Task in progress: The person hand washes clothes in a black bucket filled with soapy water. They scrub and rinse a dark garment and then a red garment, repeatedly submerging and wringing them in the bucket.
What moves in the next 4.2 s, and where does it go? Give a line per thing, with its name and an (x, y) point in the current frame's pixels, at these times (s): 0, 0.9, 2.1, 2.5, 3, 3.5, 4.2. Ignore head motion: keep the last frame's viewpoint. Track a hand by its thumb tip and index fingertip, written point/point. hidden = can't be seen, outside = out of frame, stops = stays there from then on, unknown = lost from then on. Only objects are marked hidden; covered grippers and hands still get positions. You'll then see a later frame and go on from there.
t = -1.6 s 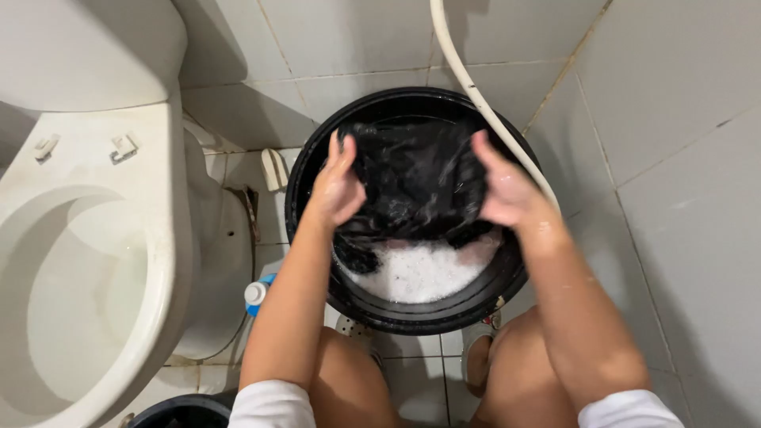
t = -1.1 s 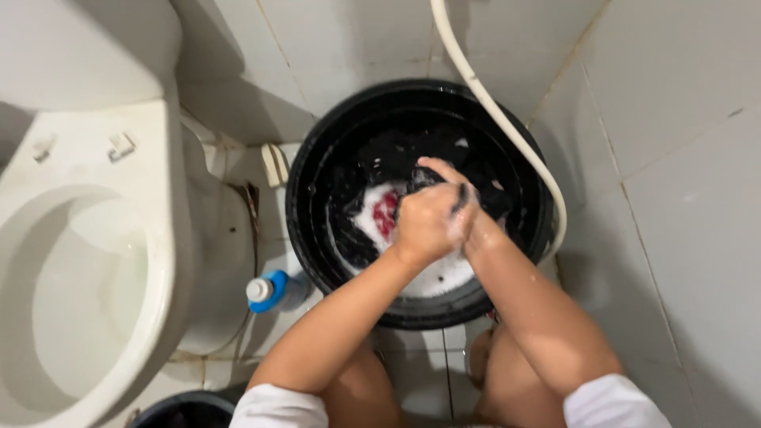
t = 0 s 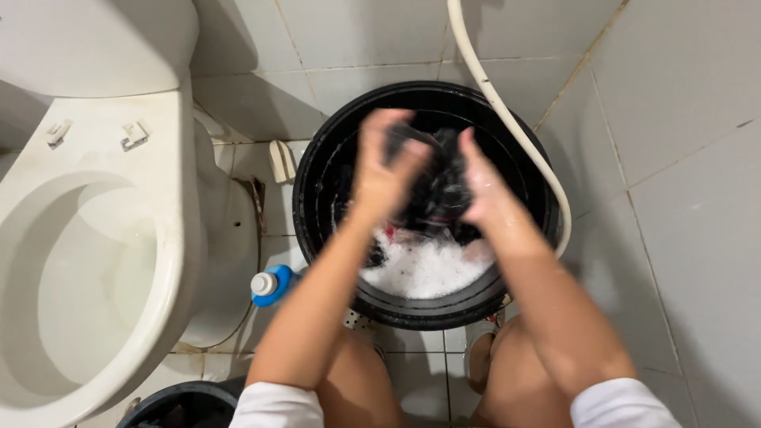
wet black garment: (428, 176) (429, 172) (420, 205) (439, 173) (417, 156) (423, 197) (421, 251)
left hand: (427, 151)/(412, 127) (372, 180)/(370, 133) (416, 133)/(404, 147) (416, 204)/(408, 161) (342, 149)/(342, 128) (444, 167)/(427, 177) (404, 245)/(396, 236)
right hand: (467, 128)/(421, 145) (447, 163)/(437, 170) (432, 155)/(413, 163) (479, 132)/(434, 130) (520, 110)/(461, 123) (415, 165)/(399, 173) (430, 251)/(449, 244)

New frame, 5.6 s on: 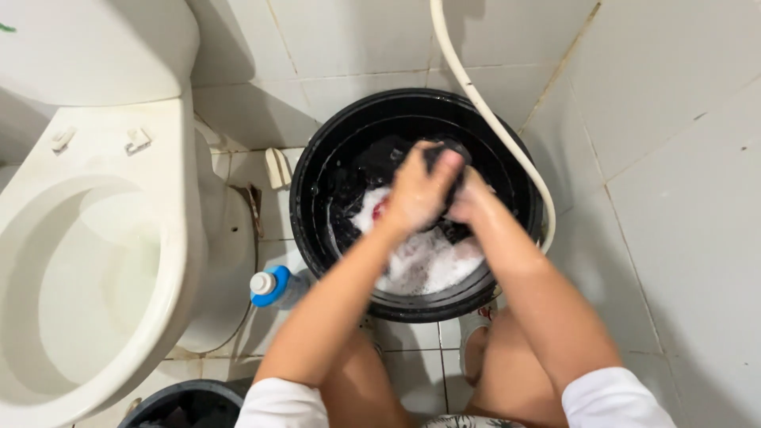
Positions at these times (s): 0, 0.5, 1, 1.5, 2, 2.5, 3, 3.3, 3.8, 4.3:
wet black garment: (445, 178) (413, 197) (429, 184) (396, 203) (419, 187) (433, 183) (406, 199) (398, 200) (419, 157) (422, 184)
left hand: (454, 160)/(437, 149) (422, 150)/(402, 151) (439, 158)/(422, 168) (368, 129)/(357, 161) (409, 224)/(406, 205) (431, 169)/(423, 150) (406, 148)/(393, 148) (378, 155)/(356, 133) (391, 192)/(391, 178) (440, 174)/(435, 167)
right hand: (440, 146)/(421, 157) (420, 161)/(407, 168) (416, 162)/(401, 172) (400, 184)/(391, 190) (442, 141)/(423, 147) (424, 154)/(404, 165) (420, 162)/(405, 170) (398, 177)/(407, 181) (454, 146)/(426, 134) (430, 147)/(410, 147)

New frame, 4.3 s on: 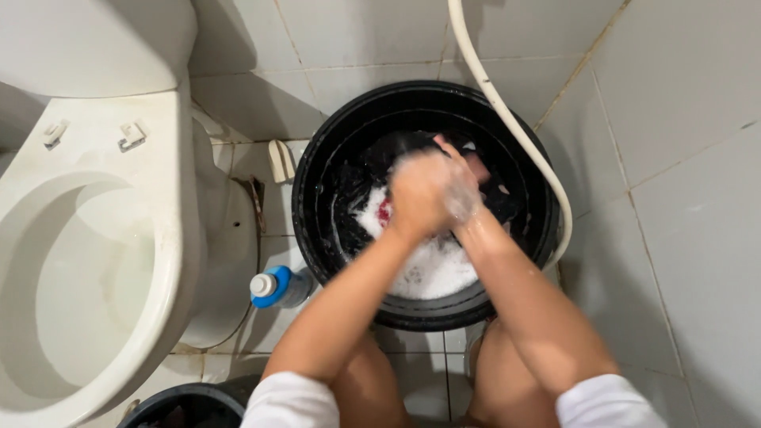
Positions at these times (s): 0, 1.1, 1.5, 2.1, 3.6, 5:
wet black garment: (438, 184) (436, 204) (409, 216) (438, 163) (423, 175) (426, 258)
left hand: (458, 176)/(454, 168) (455, 181)/(452, 181) (358, 105)/(362, 130) (419, 208)/(417, 169) (408, 184)/(390, 160) (430, 268)/(406, 247)
right hand: (447, 144)/(426, 144) (440, 148)/(412, 158) (405, 173)/(397, 190) (446, 170)/(440, 150) (436, 157)/(429, 152) (432, 283)/(427, 253)

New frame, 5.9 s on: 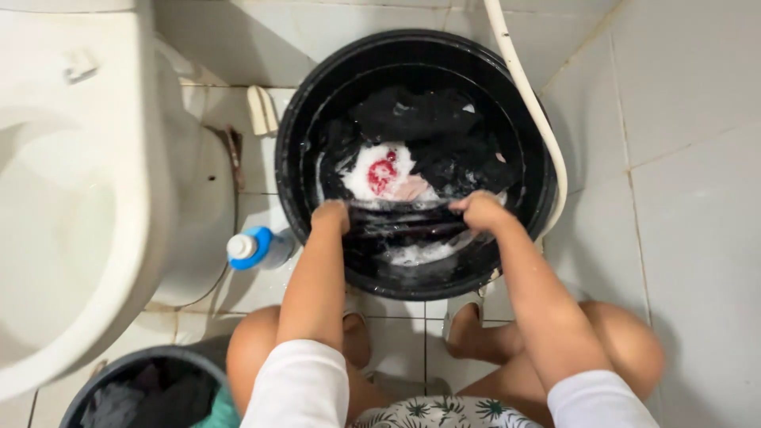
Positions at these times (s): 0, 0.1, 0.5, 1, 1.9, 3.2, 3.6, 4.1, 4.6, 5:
wet black garment: (402, 228) (405, 221) (418, 210) (419, 207) (421, 203) (438, 164) (449, 172) (438, 180) (442, 179) (472, 146)
left hand: (341, 224)/(343, 215) (340, 218)/(348, 193) (378, 203)/(396, 170) (405, 261)/(407, 238) (435, 147)/(433, 122) (435, 100)/(422, 112) (497, 155)/(492, 148) (440, 101)/(427, 119) (431, 205)/(433, 133) (401, 134)/(408, 132)
right hand: (472, 221)/(451, 206) (478, 206)/(455, 192) (470, 194)/(454, 190) (420, 251)/(422, 239) (417, 177)/(414, 169) (447, 118)/(425, 133) (460, 124)/(433, 118) (442, 141)/(422, 145) (469, 131)/(442, 140) (614, 68)/(538, 69)

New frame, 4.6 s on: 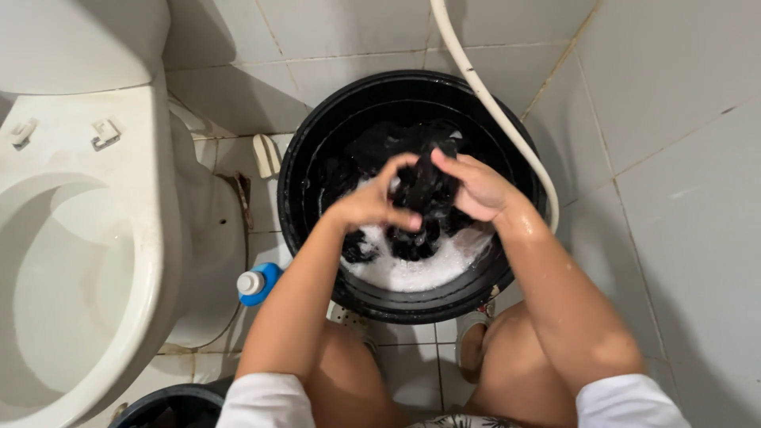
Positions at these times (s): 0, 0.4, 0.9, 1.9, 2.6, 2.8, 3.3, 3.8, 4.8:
wet black garment: (423, 200) (449, 167) (414, 197) (408, 173) (403, 179) (412, 194) (416, 188) (375, 187) (400, 173)
left hand: (415, 224)/(412, 158) (386, 162)/(394, 160) (432, 144)/(426, 154) (355, 166)/(353, 130) (392, 171)/(378, 133) (407, 221)/(404, 194) (444, 159)/(441, 157) (339, 94)/(339, 112) (401, 148)/(382, 127)
right hand: (442, 154)/(419, 164) (557, 89)/(492, 96) (428, 158)/(411, 168) (461, 125)/(427, 144) (428, 136)/(407, 147) (427, 134)/(404, 146) (425, 143)/(404, 152) (395, 247)/(404, 229) (439, 127)/(392, 140)

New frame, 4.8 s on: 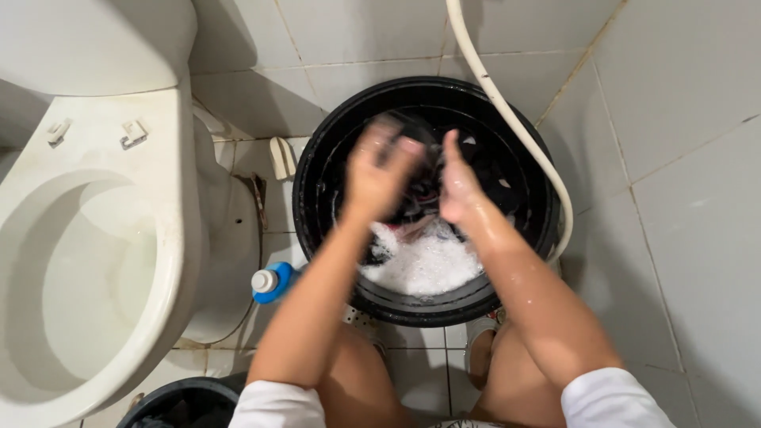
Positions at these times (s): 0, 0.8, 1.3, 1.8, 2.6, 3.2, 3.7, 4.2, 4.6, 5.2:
wet black garment: (416, 176) (435, 192) (420, 176) (430, 158) (436, 192) (420, 192) (437, 169) (431, 164) (422, 206) (423, 206)
left hand: (418, 151)/(400, 130) (481, 180)/(464, 168) (388, 132)/(396, 127) (392, 118)/(402, 99) (447, 160)/(435, 146) (408, 131)/(383, 131) (422, 220)/(423, 193) (380, 140)/(380, 118) (430, 159)/(413, 160) (465, 195)/(463, 187)
right hand: (457, 130)/(409, 143) (437, 150)/(418, 155) (461, 149)/(448, 152) (457, 212)/(447, 210) (458, 151)/(432, 156) (425, 163)/(403, 176) (446, 148)/(440, 139) (496, 120)/(437, 136) (434, 162)/(409, 168) (428, 161)/(403, 160)

